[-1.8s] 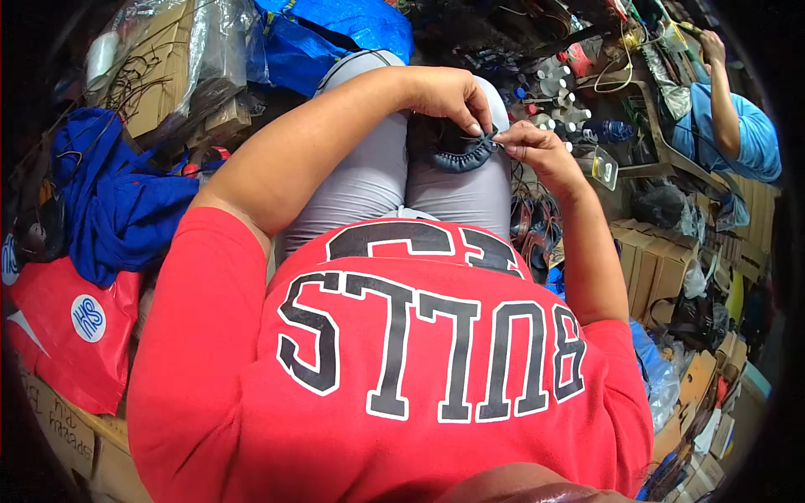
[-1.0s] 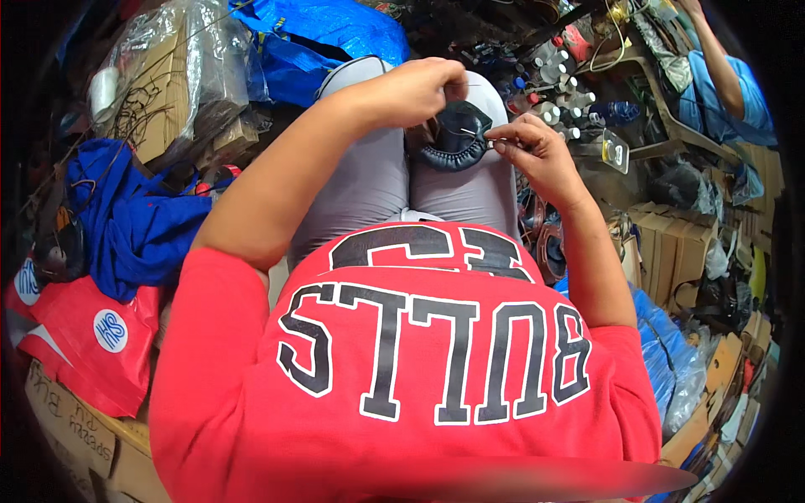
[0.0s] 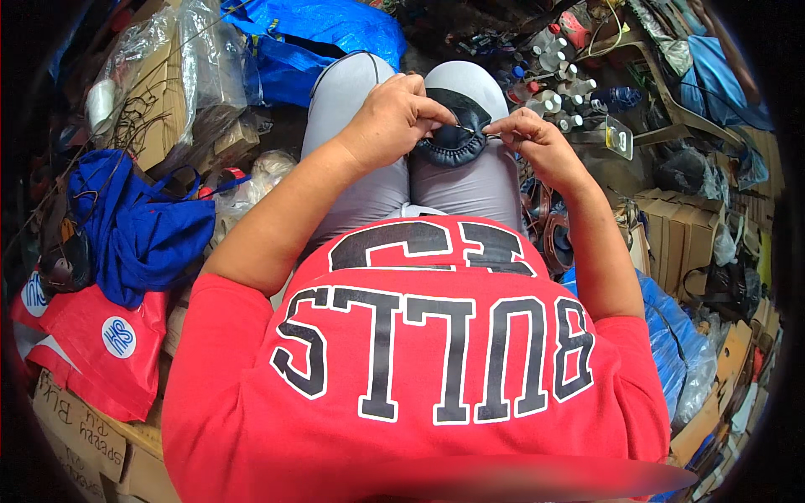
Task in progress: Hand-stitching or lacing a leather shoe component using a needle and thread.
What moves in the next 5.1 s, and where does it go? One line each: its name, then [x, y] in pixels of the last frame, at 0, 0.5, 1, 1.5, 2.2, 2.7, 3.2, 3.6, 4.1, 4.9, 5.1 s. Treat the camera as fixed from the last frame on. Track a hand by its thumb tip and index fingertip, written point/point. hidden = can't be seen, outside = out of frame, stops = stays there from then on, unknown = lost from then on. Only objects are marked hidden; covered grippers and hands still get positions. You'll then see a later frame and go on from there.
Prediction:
black leather shoe upper: [453, 128] [458, 128] [461, 131] [457, 127] [458, 127] [445, 122] [445, 122] [445, 122] [452, 121] [462, 144] [462, 144]
metal sewing needle: [477, 132] [488, 133] [488, 130] [501, 129] [497, 119] hidden hidden hidden hidden hidden hidden
long dark thread: [371, 65] [488, 139] [483, 134] [476, 127] [492, 130] [502, 123] [488, 125] [499, 130] [498, 123] [516, 177] [515, 177]
left hand: [429, 124]/[449, 120] [443, 130]/[462, 123] [462, 131]/[463, 123] [438, 124]/[442, 118] [451, 127]/[451, 121] [304, 118]/[308, 114] [404, 154]/[404, 157] [67, 140]/[62, 142] [432, 109]/[445, 90] [496, 126]/[502, 107] [492, 119]/[502, 110]
right hand: [506, 142]/[486, 132] [499, 146]/[485, 131] [488, 140]/[482, 126] [504, 139]/[505, 136] [506, 121]/[506, 118] [571, 144]/[569, 143] [515, 116]/[501, 126] [667, 211]/[670, 201] [571, 112]/[551, 88] [581, 101]/[525, 85] [579, 102]/[523, 88]

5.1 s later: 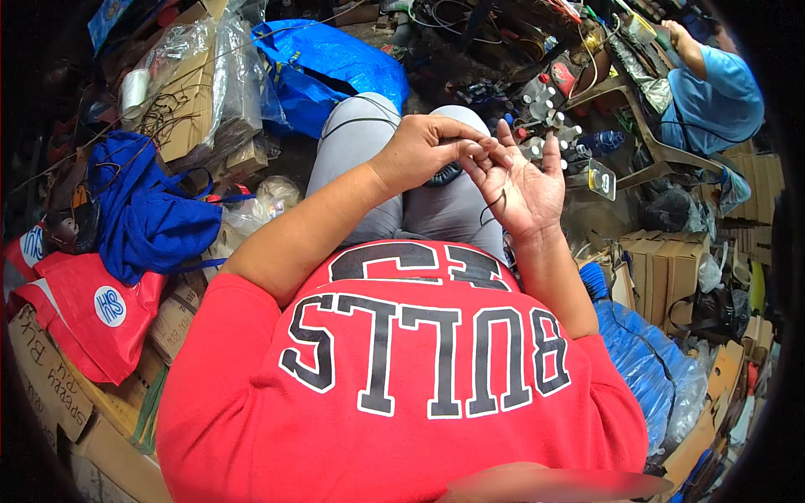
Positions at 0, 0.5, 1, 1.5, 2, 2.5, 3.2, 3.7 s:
long dark thread: [493, 201] [492, 200] [489, 198] [489, 198] [489, 181] [487, 189] [485, 160] [488, 169]
left hand: [474, 150]/[484, 143] [474, 151]/[479, 141] [473, 155]/[473, 147] [467, 152]/[464, 145] [430, 141]/[434, 133] [436, 154]/[448, 141] [286, 67]/[294, 32] [355, 128]/[345, 126]
right hand: [552, 135]/[502, 124] [557, 146]/[511, 137] [556, 142]/[511, 135] [558, 142]/[514, 134] [455, 135]/[469, 131] [468, 160]/[472, 169] [579, 157]/[546, 142] [513, 166]/[515, 180]

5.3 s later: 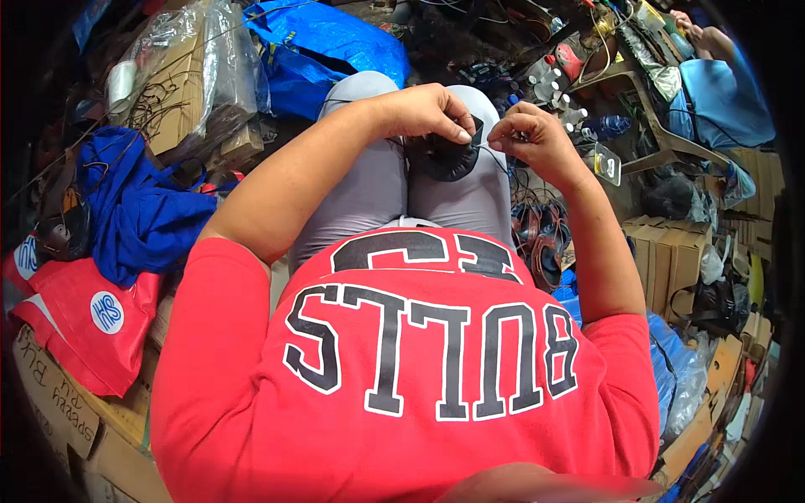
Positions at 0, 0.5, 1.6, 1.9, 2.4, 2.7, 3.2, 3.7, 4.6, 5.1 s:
metal sewing needle: [488, 142] [479, 157] [470, 159] [471, 159] hidden hidden hidden hidden hidden hidden
long dark thread: [497, 161] [501, 177] [349, 105] [338, 138] [492, 139] [499, 141] [495, 153] [494, 147] [478, 175] [492, 169]
left hand: [467, 146]/[471, 140] [468, 152]/[476, 147] [462, 152]/[479, 128] [460, 143]/[462, 120] [408, 88]/[408, 96] [416, 54]/[414, 95] [393, 51]/[370, 87] [427, 177]/[429, 154] [440, 192]/[445, 171] [464, 135]/[472, 121]
right hand: [495, 144]/[495, 139] [487, 165]/[490, 157] [484, 172]/[475, 160] [481, 168]/[479, 164] [523, 115]/[510, 118] [548, 121]/[532, 112] [562, 133]/[560, 164] [496, 122]/[491, 106] [480, 171]/[499, 179] [562, 189]/[567, 201]

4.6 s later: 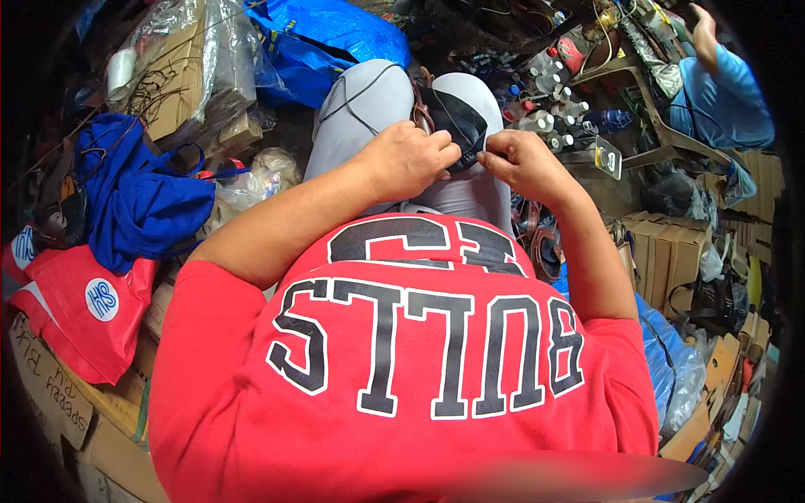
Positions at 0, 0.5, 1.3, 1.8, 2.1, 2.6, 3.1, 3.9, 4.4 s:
metal sewing needle: hidden hidden [487, 146] [481, 142] [484, 145] [488, 149] [470, 139] [471, 145] [471, 145]
long dark thread: [478, 161] [493, 154] [491, 158] [493, 160] [492, 159] [500, 162] [492, 160] stops
left hand: [439, 178]/[445, 157] [464, 120]/[472, 107] [464, 133]/[480, 133] [472, 133]/[482, 131] [465, 134]/[479, 133] [473, 141]/[490, 139] [458, 111]/[483, 107] [436, 136]/[451, 132] [436, 135]/[451, 134]
right hand: [481, 157]/[499, 166] [563, 175]/[568, 188] [511, 158]/[497, 148] [508, 154]/[494, 142] [509, 162]/[496, 148] [514, 163]/[496, 149] [490, 151]/[483, 139] [500, 170]/[479, 149] [508, 165]/[479, 146]

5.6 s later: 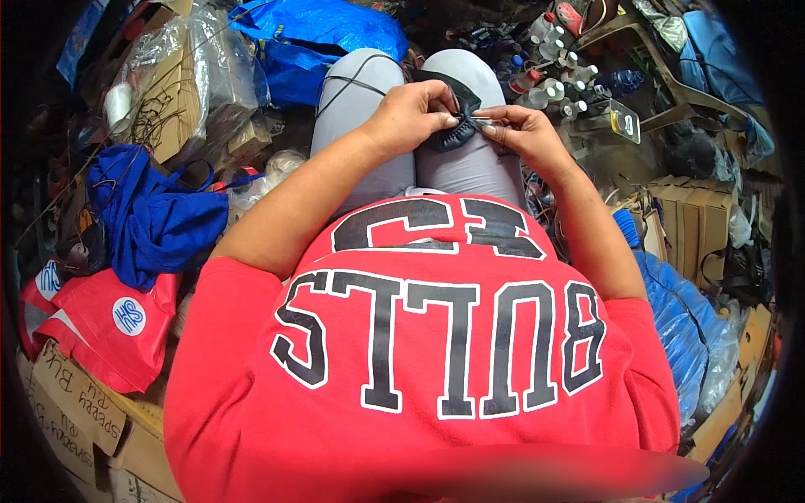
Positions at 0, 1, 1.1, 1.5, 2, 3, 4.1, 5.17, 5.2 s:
black leather shoe upper: [455, 116] [458, 113] [458, 115] [450, 113] [442, 107] [436, 111] [436, 111] [438, 119] [439, 119]
metal sewing needle: [484, 119] [529, 128] hidden hidden hidden hidden hidden [481, 111] [482, 111]
long dark thread: [493, 141] [501, 124] [501, 120] [488, 130] [487, 126] [478, 109] [483, 119] [502, 123] [503, 123]
left hand: [453, 122]/[454, 115] [449, 113]/[453, 111] [447, 115]/[452, 112] [450, 113]/[446, 109] [422, 117]/[427, 115] [307, 25]/[339, 53] [368, 111]/[351, 122] [461, 110]/[459, 105] [462, 110]/[459, 106]
right hand: [485, 130]/[474, 115] [539, 135]/[539, 144] [563, 112]/[560, 117] [502, 113]/[501, 112] [497, 121]/[491, 118] [598, 35]/[577, 43] [497, 127]/[502, 140] [489, 114]/[486, 107] [489, 114]/[486, 108]

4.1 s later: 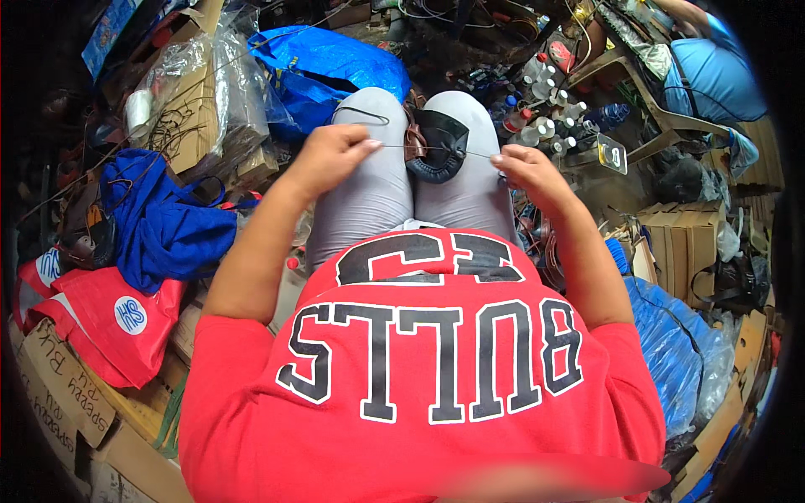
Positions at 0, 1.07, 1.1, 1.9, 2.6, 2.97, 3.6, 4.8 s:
metal sewing needle: hidden [476, 147] [477, 147] [510, 147] [495, 133] [477, 147] [472, 160] [460, 154]
long dark thread: [478, 155] [495, 158] [496, 158] [486, 157] [484, 151] [490, 158] [488, 166] [360, 104]
left hand: [375, 144]/[359, 154] [459, 146]/[457, 142] [459, 146]/[457, 142] [430, 146]/[429, 134] [436, 127]/[446, 107] [459, 151]/[459, 145] [452, 154]/[467, 151] [458, 145]/[464, 126]
right hand: [491, 161]/[495, 174] [484, 149]/[481, 144] [483, 150]/[481, 144] [512, 144]/[511, 146] [507, 136]/[506, 131] [487, 146]/[483, 141] [480, 167]/[477, 158] [468, 166]/[468, 159]

